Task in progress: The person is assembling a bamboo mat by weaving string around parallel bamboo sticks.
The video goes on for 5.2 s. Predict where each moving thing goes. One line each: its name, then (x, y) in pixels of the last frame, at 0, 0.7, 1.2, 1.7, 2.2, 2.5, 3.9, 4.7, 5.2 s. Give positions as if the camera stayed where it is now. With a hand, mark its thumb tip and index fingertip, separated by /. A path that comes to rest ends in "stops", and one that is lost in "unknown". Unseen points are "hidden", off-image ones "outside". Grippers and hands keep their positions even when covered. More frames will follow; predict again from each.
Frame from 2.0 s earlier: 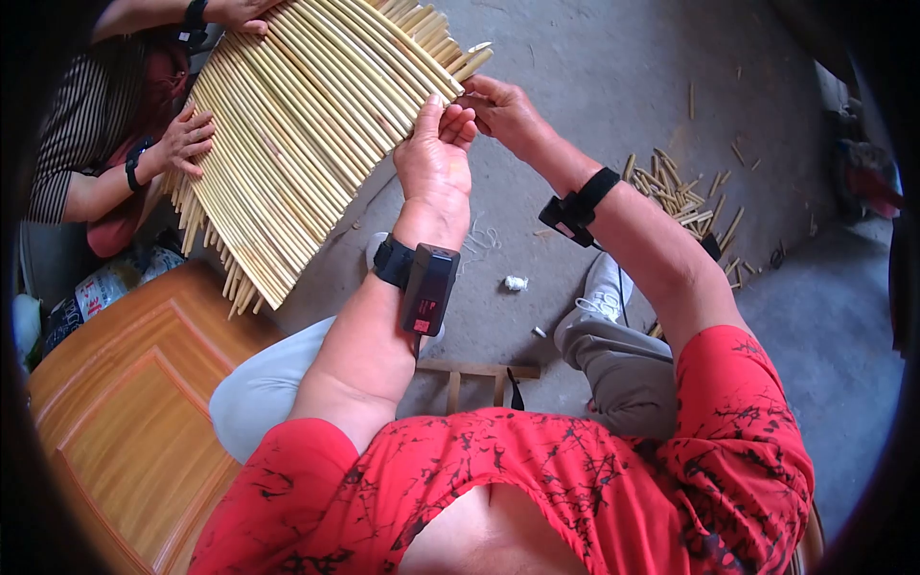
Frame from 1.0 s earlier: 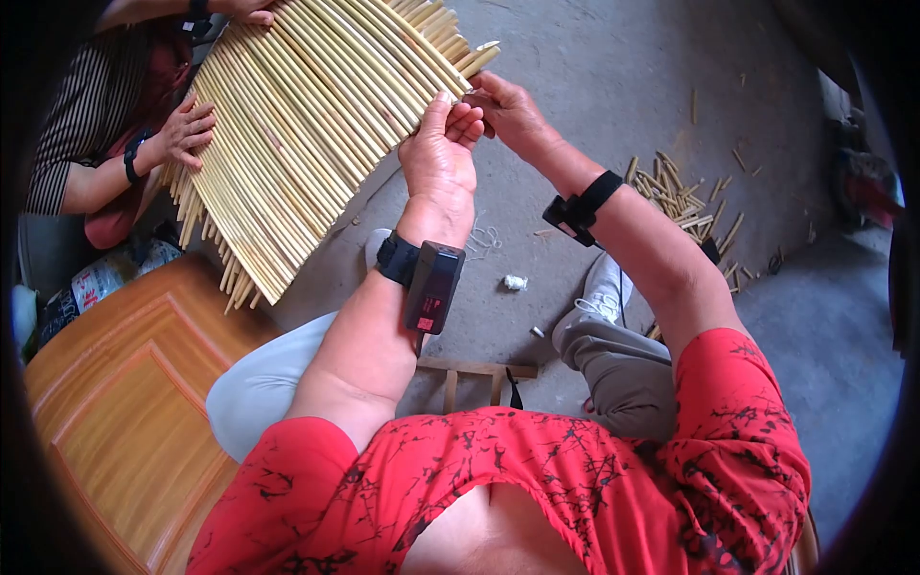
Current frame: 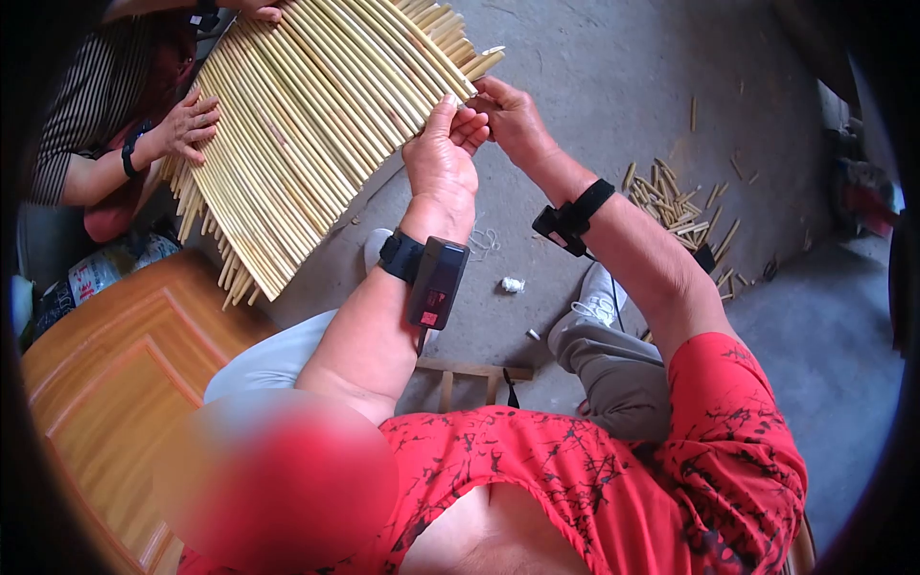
left hand: (447, 97)/(455, 102) (445, 96)/(452, 101) (446, 96)/(454, 101) (444, 98)/(450, 102) (448, 98)/(457, 103) (444, 95)/(460, 112) (441, 67)/(452, 29) (490, 27)/outside (489, 38)/outside

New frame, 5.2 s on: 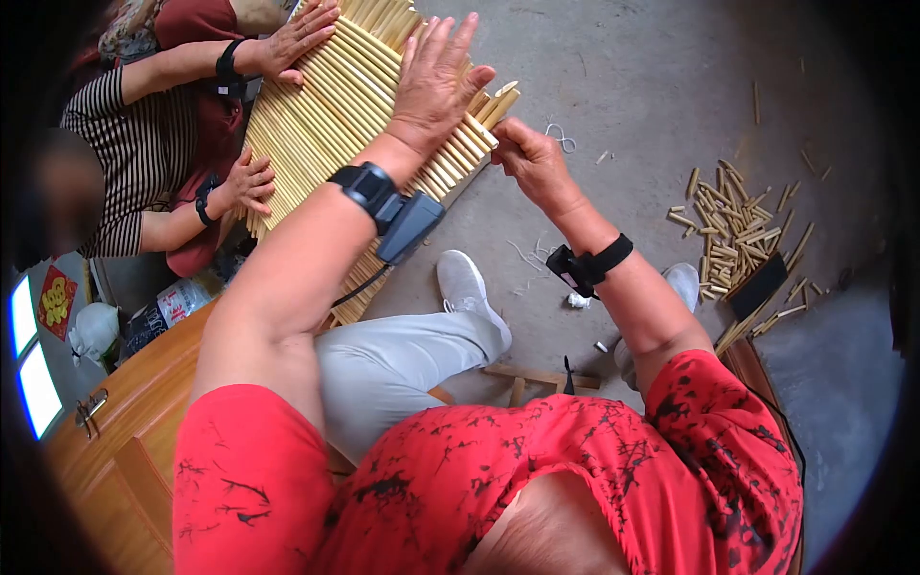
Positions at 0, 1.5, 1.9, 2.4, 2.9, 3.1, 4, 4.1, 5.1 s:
long white weaving string: (561, 139) (558, 138) (561, 138) (547, 141) (544, 142) (544, 142) (547, 141) (547, 140) (501, 173)
left hand: (495, 76)/(474, 17) (465, 121)/(477, 67) stops
right hand: (496, 146)/(492, 143) (497, 147)/(497, 139) (490, 144)/(493, 139) (481, 151)/(493, 143) (471, 142)/(498, 131) (468, 145)/(494, 134) (469, 141)/(500, 126) (469, 139)/(500, 124) (472, 124)/(478, 98)

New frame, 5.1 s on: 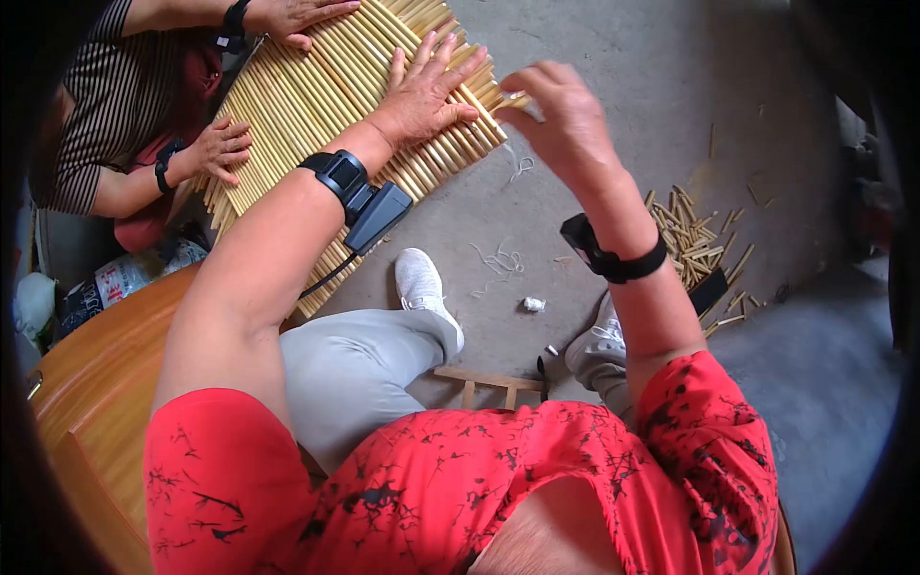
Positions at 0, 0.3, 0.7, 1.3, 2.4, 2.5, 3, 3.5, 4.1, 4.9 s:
long white weaving string: (517, 162) (488, 171) (475, 173) (480, 171) (481, 167) (483, 166) (478, 170) (433, 62) (543, 13) (496, 43)
right hand: (500, 115)/(511, 94) (471, 128)/(472, 117) (476, 124)/(469, 115) (473, 128)/(474, 120) (470, 125)/(467, 119) (475, 123)/(470, 117) (460, 118)/(461, 114) unknown

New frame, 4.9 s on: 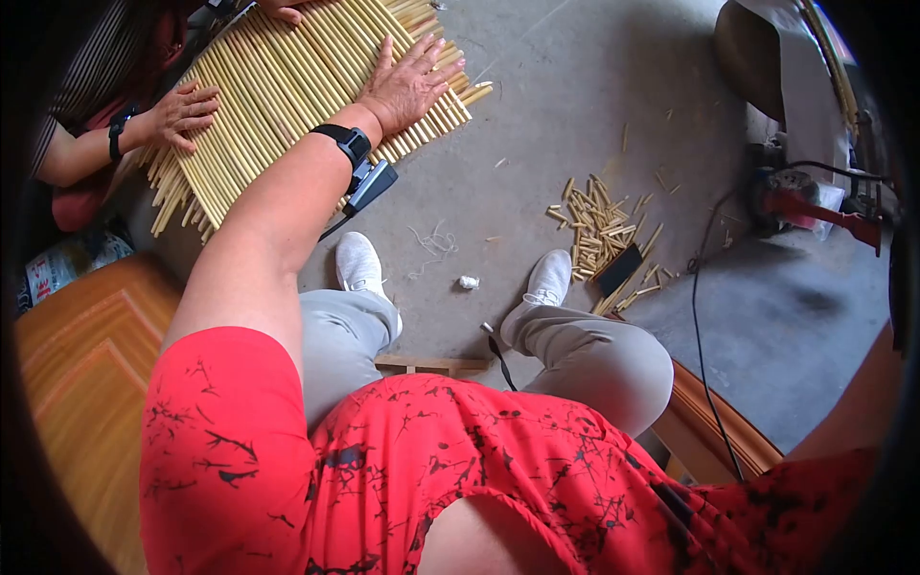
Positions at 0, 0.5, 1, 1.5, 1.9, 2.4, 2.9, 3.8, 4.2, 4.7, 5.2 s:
long white weaving string: (526, 33) (510, 128) (618, 75) (674, 73) (519, 134) (470, 143) (462, 134) (453, 134) (448, 141) (440, 144) (439, 141)

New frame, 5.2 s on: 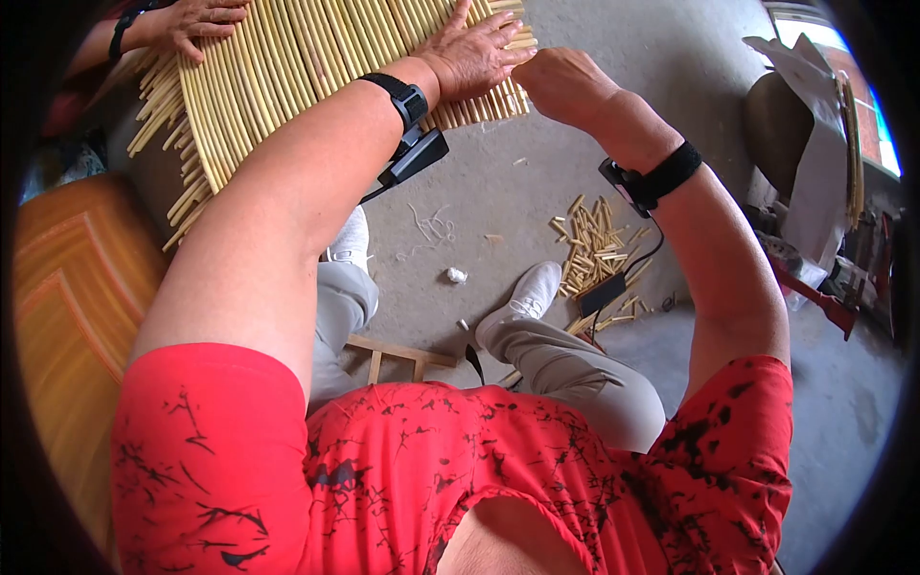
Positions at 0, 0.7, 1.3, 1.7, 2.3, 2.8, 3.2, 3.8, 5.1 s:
right hand: (539, 83)/(534, 86) (529, 84)/(522, 86) (532, 85)/(526, 86) (544, 65)/(547, 61) (538, 66)/(531, 71) (535, 66)/(529, 70) (549, 74)/(549, 75) (533, 96)/(528, 93) (529, 95)/(525, 87)

